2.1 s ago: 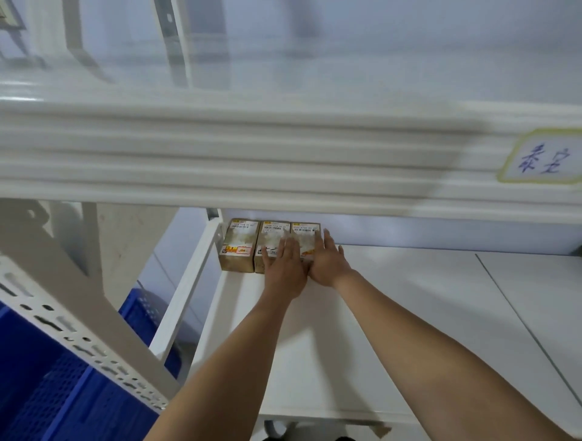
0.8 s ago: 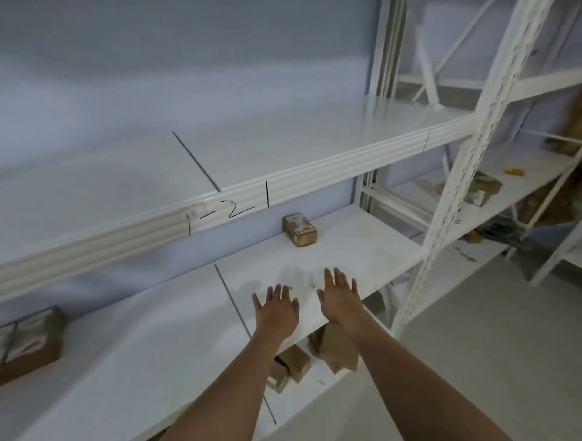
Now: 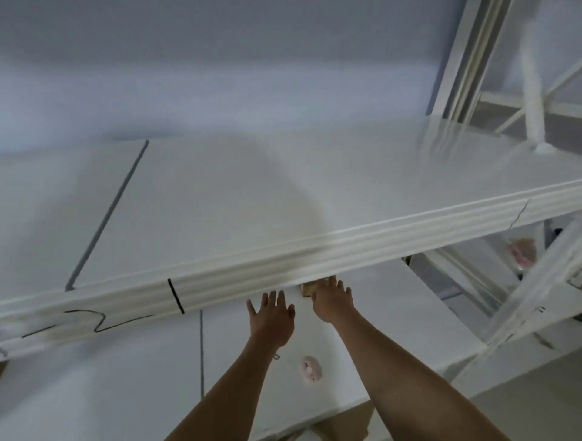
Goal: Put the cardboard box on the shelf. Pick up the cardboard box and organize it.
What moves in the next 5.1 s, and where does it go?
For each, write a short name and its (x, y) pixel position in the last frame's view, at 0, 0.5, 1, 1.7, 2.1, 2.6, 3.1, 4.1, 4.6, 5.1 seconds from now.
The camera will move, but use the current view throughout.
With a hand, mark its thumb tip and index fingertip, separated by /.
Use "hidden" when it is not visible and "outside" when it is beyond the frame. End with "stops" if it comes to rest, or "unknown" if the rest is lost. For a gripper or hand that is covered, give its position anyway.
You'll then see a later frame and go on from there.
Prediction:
small brown cardboard box: (312, 287) (308, 277) (315, 277) (277, 327) (236, 366) (228, 377) (236, 369) (241, 375) (228, 371) (239, 369)
left hand: (289, 304)/(279, 288) (293, 296)/(279, 282) (281, 300)/(266, 289) (251, 330)/(244, 331) (209, 357)/(224, 364) (213, 358)/(223, 378) (233, 356)/(232, 363) (230, 345)/(234, 354) (232, 373)/(230, 370) (243, 402)/(241, 388)
right hand: (316, 295)/(322, 277) (300, 270)/(305, 257) (306, 284)/(310, 277) (284, 318)/(277, 313) (252, 360)/(242, 364) (233, 357)/(233, 370) (240, 353)/(241, 356) (240, 327)/(248, 335) (232, 366)/(238, 373) (241, 354)/(239, 374)

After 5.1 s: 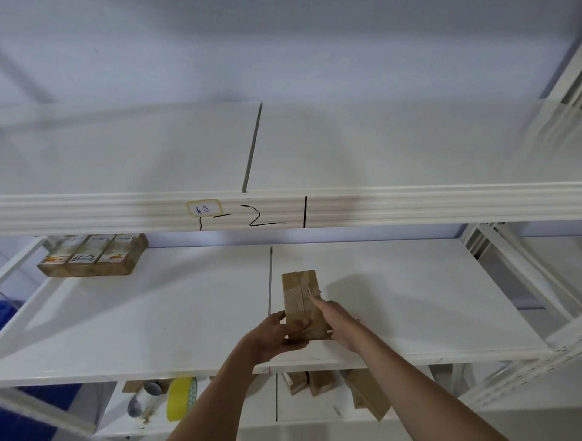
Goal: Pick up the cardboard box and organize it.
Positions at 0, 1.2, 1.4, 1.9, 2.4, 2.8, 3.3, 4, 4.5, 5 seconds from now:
small brown cardboard box: (305, 305) (303, 300) (304, 302) (305, 302) (309, 299) (303, 303) (307, 319) stops
small pink box cutter: (360, 325) (360, 325) (360, 325) (360, 325) (360, 325) (360, 325) (360, 325) hidden hidden (296, 285)
left hand: (308, 327)/(305, 319) (301, 302)/(301, 293) (301, 303)/(301, 299) (303, 303)/(294, 287) (305, 293)/(297, 289) (303, 307)/(294, 299) (295, 325)/(292, 318) (271, 310)/(276, 312) (249, 322)/(258, 320) (178, 359)/(172, 359)
right hand: (309, 292)/(304, 309) (308, 289)/(304, 299) (307, 290)/(304, 299) (310, 298)/(312, 294) (307, 289)/(322, 292) (315, 295)/(321, 286) (320, 312)/(320, 302) (348, 307)/(350, 303) (361, 326)/(367, 325) (288, 285)/(290, 288)

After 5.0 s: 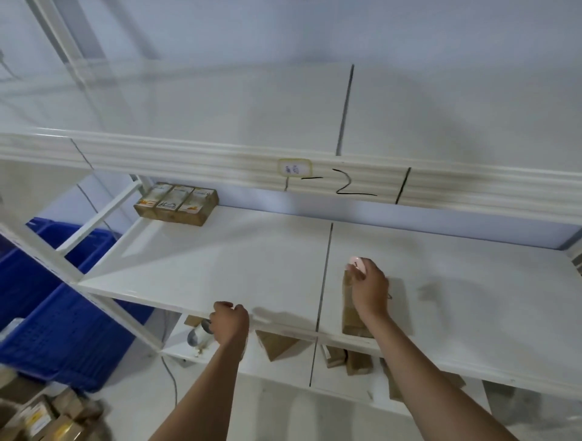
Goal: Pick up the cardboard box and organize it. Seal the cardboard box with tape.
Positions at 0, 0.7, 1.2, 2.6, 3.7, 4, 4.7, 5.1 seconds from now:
small pink box cutter: (357, 266) (259, 283) (244, 298) (233, 314) (222, 335) (224, 341) (222, 343) (214, 349)
yellow tape roll: (234, 345) (229, 350) (223, 351) (218, 370) (205, 382) (208, 387) (210, 386) (205, 384)
left hand: (236, 309)/(232, 308) (239, 327)/(234, 326) (236, 331)/(238, 334) (229, 352)/(232, 351) (221, 355)/(222, 360) (222, 361)/(224, 366) (221, 357)/(221, 361) (216, 354)/(218, 359)
right hand: (350, 264)/(351, 267) (263, 281)/(263, 292) (246, 298)/(254, 310) (236, 311)/(243, 317) (227, 338)/(225, 342) (226, 342)/(229, 347) (229, 345)/(234, 353) (221, 351)/(226, 358)

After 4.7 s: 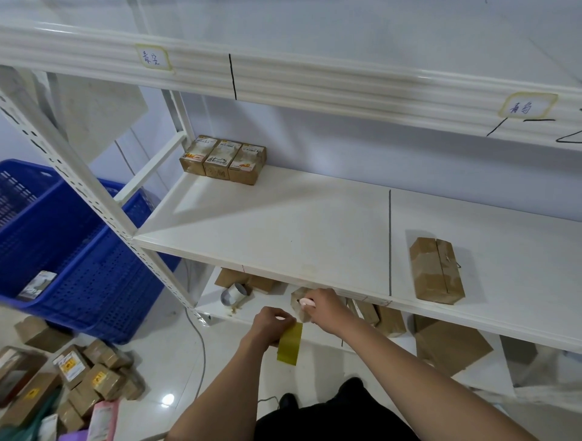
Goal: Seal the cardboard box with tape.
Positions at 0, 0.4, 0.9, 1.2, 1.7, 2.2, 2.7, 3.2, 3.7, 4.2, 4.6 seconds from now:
small pink box cutter: (307, 303) (300, 308) (296, 312) (298, 313) (329, 316) (372, 280) (509, 296) (506, 305) (500, 305) stops
yellow tape roll: (290, 343) (286, 341) (287, 342) (288, 343) (278, 353) (325, 314) (429, 279) (462, 277) (435, 275) (330, 267) (267, 274)
left hand: (295, 317)/(294, 320) (290, 314)/(291, 318) (291, 314)/(288, 318) (292, 315)/(289, 320) (287, 327)/(281, 331) (335, 289)/(329, 291) (430, 255)/(424, 257) (455, 253)/(452, 255) (418, 244)/(426, 251) (329, 247)/(333, 249) (273, 267)/(273, 255)
right hand: (308, 305)/(315, 313) (300, 310)/(308, 318) (293, 308)/(298, 314) (297, 310)/(301, 313) (329, 317)/(328, 322) (367, 282)/(364, 278) (504, 295)/(500, 298) (500, 302)/(509, 311) (478, 241)/(480, 242) (341, 245)/(335, 249) (278, 249)/(275, 251)

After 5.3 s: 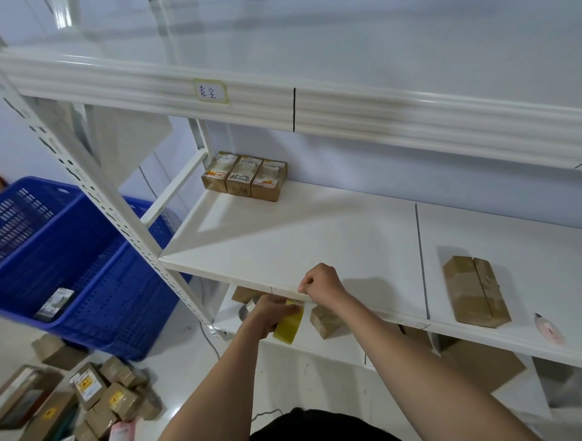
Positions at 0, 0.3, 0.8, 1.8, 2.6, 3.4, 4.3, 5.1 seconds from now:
strip of clear tape: hidden hidden hidden hidden (345, 314) (335, 322) (336, 301) (382, 278)
left hand: (302, 306)/(295, 304) (299, 299)/(289, 306) (298, 298)/(286, 303) (293, 295)/(280, 296) (334, 317)/(332, 312) (333, 317)/(333, 316) (326, 290)/(326, 303) (360, 245)/(382, 279)
right hand: (303, 290)/(301, 291) (297, 283)/(295, 284) (307, 279)/(300, 276) (319, 275)/(315, 270) (354, 318)/(351, 317) (338, 324)/(336, 324) (348, 307)/(348, 306) (397, 281)/(397, 280)

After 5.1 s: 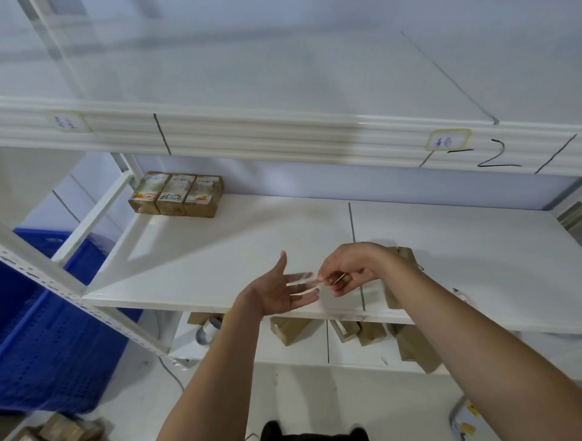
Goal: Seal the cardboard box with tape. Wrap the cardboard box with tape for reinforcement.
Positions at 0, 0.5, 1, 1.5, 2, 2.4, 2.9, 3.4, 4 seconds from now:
strip of clear tape: (311, 280) (382, 280) (415, 271) (410, 260) (405, 263) (406, 270) (407, 270) (404, 272) (401, 279)
left hand: (288, 252)/(314, 280) (368, 279)/(369, 276) (398, 264)/(395, 266) (389, 254)/(383, 259) (386, 261)/(381, 265) (387, 270)/(379, 273) (387, 268)/(381, 273) (382, 268)/(377, 275) (382, 272)/(377, 280)
right hand: (322, 281)/(322, 280) (401, 288)/(399, 287) (438, 282)/(431, 277) (429, 256)/(430, 256) (429, 263)/(429, 264) (427, 267)/(425, 268) (430, 269)/(430, 265) (430, 273)/(432, 266) (424, 277)/(426, 273)

